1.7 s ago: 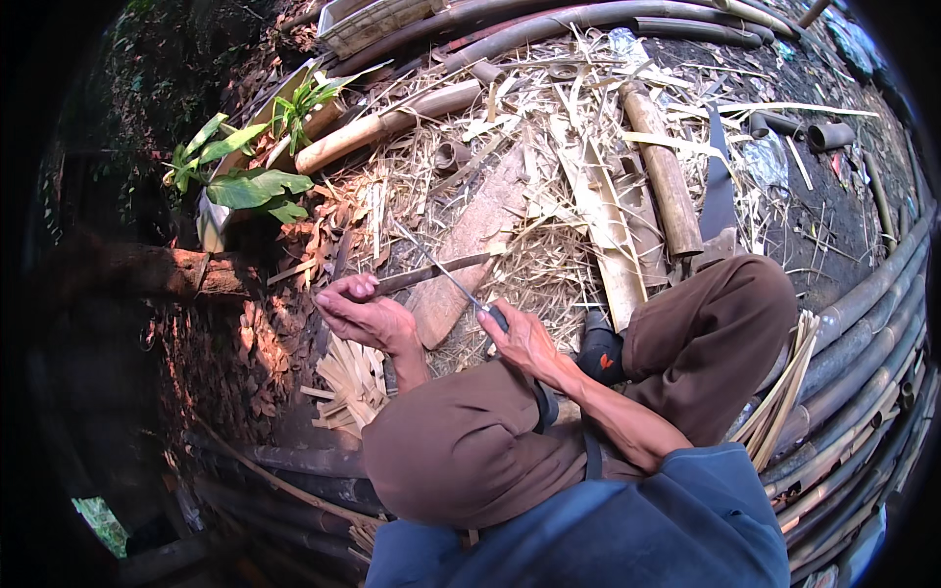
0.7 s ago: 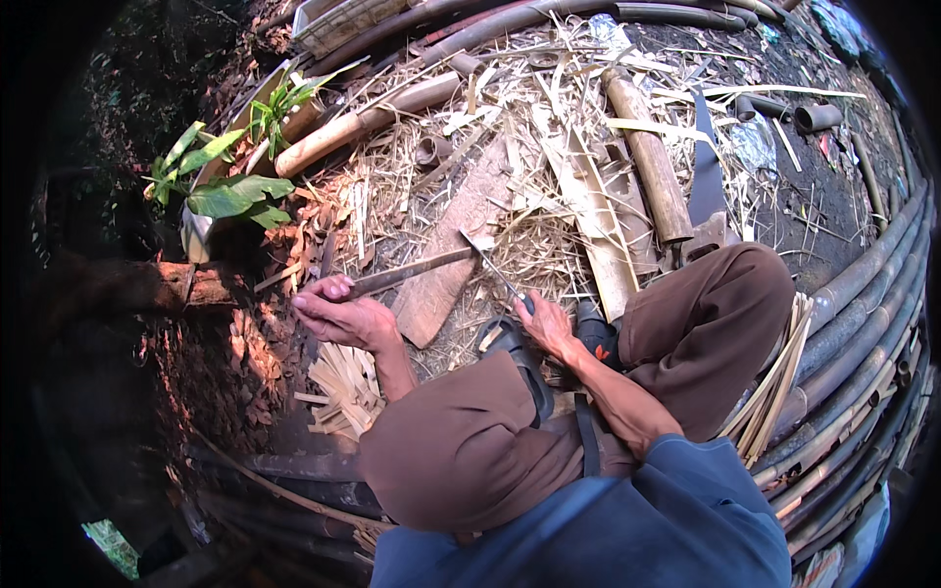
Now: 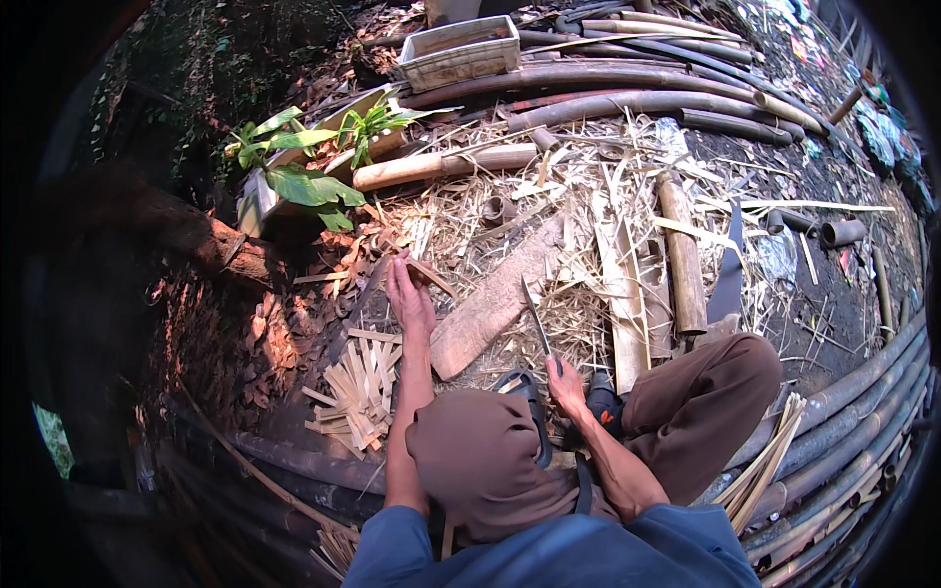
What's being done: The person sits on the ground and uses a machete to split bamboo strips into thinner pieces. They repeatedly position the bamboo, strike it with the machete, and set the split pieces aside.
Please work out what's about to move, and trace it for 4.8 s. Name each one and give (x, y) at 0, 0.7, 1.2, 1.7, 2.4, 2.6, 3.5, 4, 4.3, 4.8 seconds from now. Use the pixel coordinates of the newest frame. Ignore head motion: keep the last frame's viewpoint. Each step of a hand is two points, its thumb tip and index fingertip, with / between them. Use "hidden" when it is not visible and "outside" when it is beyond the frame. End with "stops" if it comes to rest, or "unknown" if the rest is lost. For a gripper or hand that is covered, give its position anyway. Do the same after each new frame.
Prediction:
machete with dark handle: (540, 326) (545, 330) (511, 332) (522, 319) (527, 315) (488, 306) (536, 326) (535, 326) (529, 325) (526, 324)
flat bamboo strip: (426, 275) (441, 282) (472, 292) (470, 281) (476, 282) (475, 285) (477, 281) (442, 257) (444, 270) (468, 284)
left hand: (406, 260)/(407, 248) (417, 248)/(425, 245) (391, 278)/(417, 281) (380, 263)/(404, 263) (385, 255)/(410, 261) (385, 264)/(415, 275) (401, 256)/(421, 264) (417, 253)/(426, 242) (453, 269)/(453, 269) (385, 250)/(392, 251)
right hand: (552, 356)/(553, 370) (553, 357)/(559, 371) (528, 356)/(533, 359) (534, 355)/(540, 363) (534, 351)/(541, 355) (507, 349)/(514, 350) (546, 361)/(555, 363) (544, 353)/(547, 371) (539, 354)/(544, 371) (535, 354)/(542, 362)

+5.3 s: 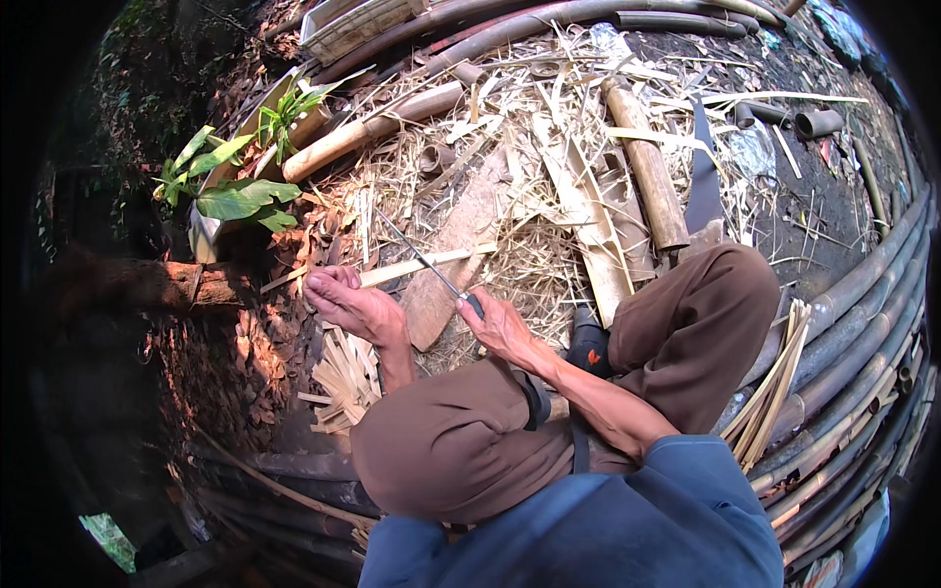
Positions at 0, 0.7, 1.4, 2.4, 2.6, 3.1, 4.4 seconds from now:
machete with dark handle: (432, 268) (436, 271) (405, 298) (429, 274) (395, 289) (442, 275) (497, 276)
flat bamboo strip: (407, 266) (409, 268) (398, 270) (407, 279) (408, 276) (402, 277) (349, 271)
left hand: (306, 279)/(332, 285) (318, 285)/(338, 283) (307, 299)/(324, 297) (303, 305)/(334, 309) (315, 306)/(343, 304) (303, 304)/(333, 300) (374, 263)/(367, 253)
right hand: (454, 309)/(467, 309) (457, 308)/(469, 308) (452, 333)/(462, 321) (454, 315)/(468, 314) (452, 319)/(462, 313) (465, 312)/(480, 312) (514, 304)/(526, 306)

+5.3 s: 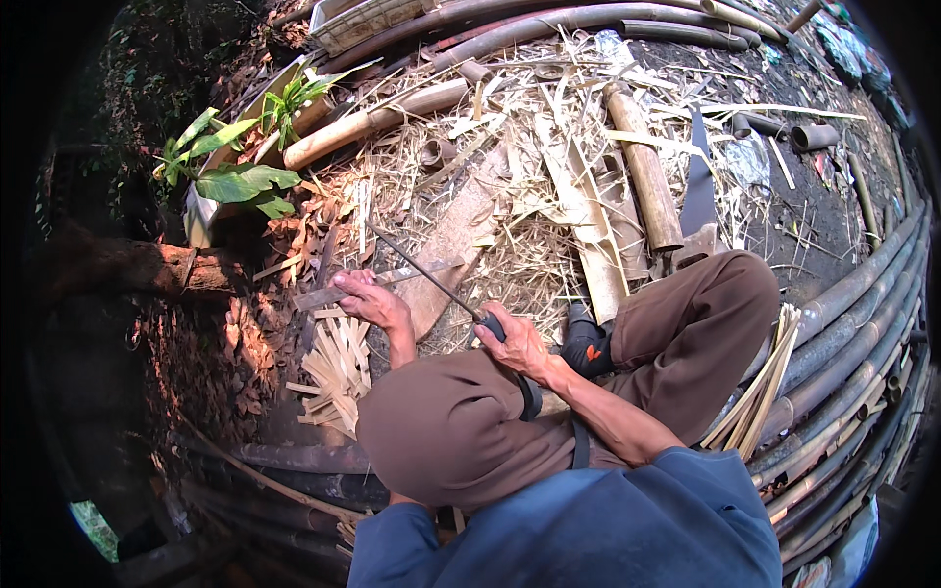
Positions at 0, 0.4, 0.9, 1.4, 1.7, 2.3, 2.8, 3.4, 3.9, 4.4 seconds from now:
machete with dark handle: (438, 285) (457, 286) (463, 287) (496, 288) (501, 282) (497, 283) (436, 285) (461, 281) (494, 278) (465, 283)
flat bamboo strip: (379, 279) (383, 278) (378, 284) (381, 277) (375, 257) (369, 263) (381, 278) (375, 271) (380, 268) (365, 277)
left hand: (336, 274)/(353, 273) (340, 277)/(350, 273) (336, 283)/(342, 278) (363, 271)/(358, 265) (372, 249)/(338, 247) (334, 259)/(349, 252) (360, 273)/(364, 267) (353, 259)/(362, 258) (358, 265)/(367, 264) (375, 267)/(375, 263)
right hand: (483, 326)/(490, 310) (491, 322)/(501, 316) (496, 322)/(504, 315) (513, 316)/(524, 316) (519, 307)/(525, 321) (516, 310)/(523, 315) (481, 328)/(487, 309) (491, 318)/(499, 310) (501, 320)/(511, 313) (500, 318)/(513, 312)

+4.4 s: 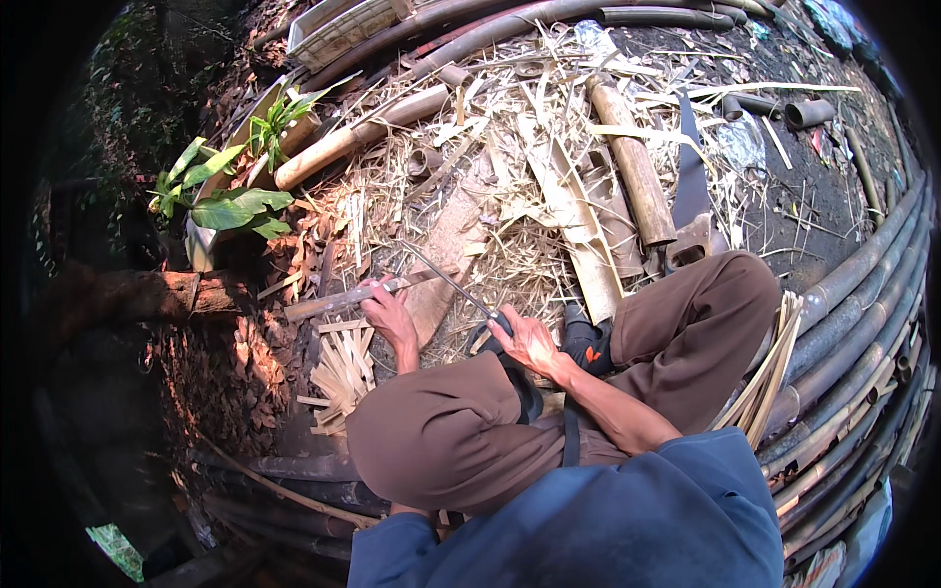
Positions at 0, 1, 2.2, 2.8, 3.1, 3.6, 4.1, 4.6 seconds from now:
machete with dark handle: (460, 291) (436, 170) (427, 229) (407, 234) (431, 213) (460, 190) (498, 144) (489, 135)
flat bamboo strip: (362, 293) (462, 242) (442, 232) (402, 263) (433, 247) (446, 227) (483, 172) (478, 156)
left hand: (370, 283)/(371, 278) (458, 252)/(445, 229) (454, 244)/(444, 229) (344, 101)/(335, 78) (372, 34)/(369, 24) (445, 158)/(428, 142) (504, 125)/(489, 117) (494, 106)/(475, 108)
right hand: (497, 324)/(509, 317) (457, 243)/(475, 212) (488, 290)/(480, 257) (473, 294)/(469, 255) (484, 283)/(482, 252) (486, 239)/(487, 219) (536, 203)/(538, 193) (533, 188)/(532, 171)

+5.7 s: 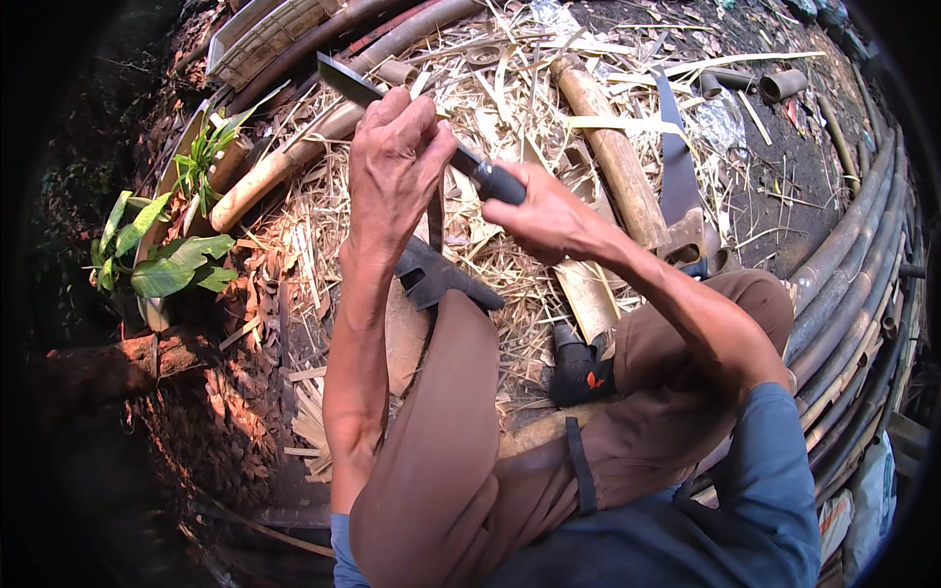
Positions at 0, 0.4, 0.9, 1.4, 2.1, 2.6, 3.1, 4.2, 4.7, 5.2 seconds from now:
machete with dark handle: (429, 131) (459, 208) (444, 218) (408, 148) (446, 243) (425, 251) (430, 237) (439, 241) (435, 253) (423, 261)
flat bamboo strip: (435, 206) (463, 183) (439, 191) (422, 220) (459, 211) (432, 228) (414, 229) (427, 220) (433, 226) (412, 241)
left hand: (449, 126)/(424, 136) (459, 130)/(436, 140) (439, 148)/(420, 162) (444, 156)/(423, 172) (434, 176)/(417, 160) (406, 192)/(392, 245) (427, 161)/(417, 151) (428, 183)/(410, 193) (416, 223)/(402, 235) (392, 228)/(381, 236)
right hand: (496, 225)/(497, 219) (488, 264)/(495, 259) (495, 273)/(501, 264) (486, 257)/(489, 249) (470, 318)/(468, 302) (455, 324)/(460, 307) (474, 290)/(477, 282) (472, 272)/(486, 297) (467, 296)/(476, 313) (462, 302)/(472, 319)

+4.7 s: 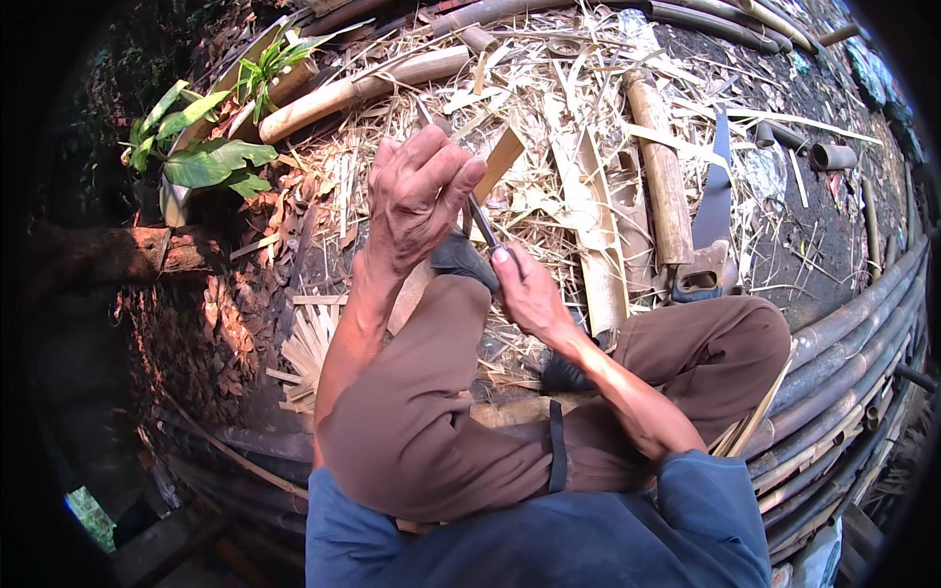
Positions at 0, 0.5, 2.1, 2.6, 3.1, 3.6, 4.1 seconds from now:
machete with dark handle: (473, 206) (461, 210) (463, 144) (463, 198) (454, 201) (462, 196) (447, 217)
flat bamboo strip: (488, 172) (468, 179) (453, 213) (466, 189) (459, 187) (471, 174) (457, 164)
left hand: (475, 164)/(458, 173) (454, 161)/(438, 169) (441, 185)/(433, 176) (439, 174)/(433, 173) (414, 210)/(393, 142) (427, 390)/(454, 386) (432, 397)/(460, 390)
right hand: (494, 251)/(496, 272) (489, 255)/(491, 276) (496, 245)/(496, 262) (494, 262)/(501, 273) (491, 264)/(493, 269) (487, 244)/(487, 255) (474, 260)/(479, 263)

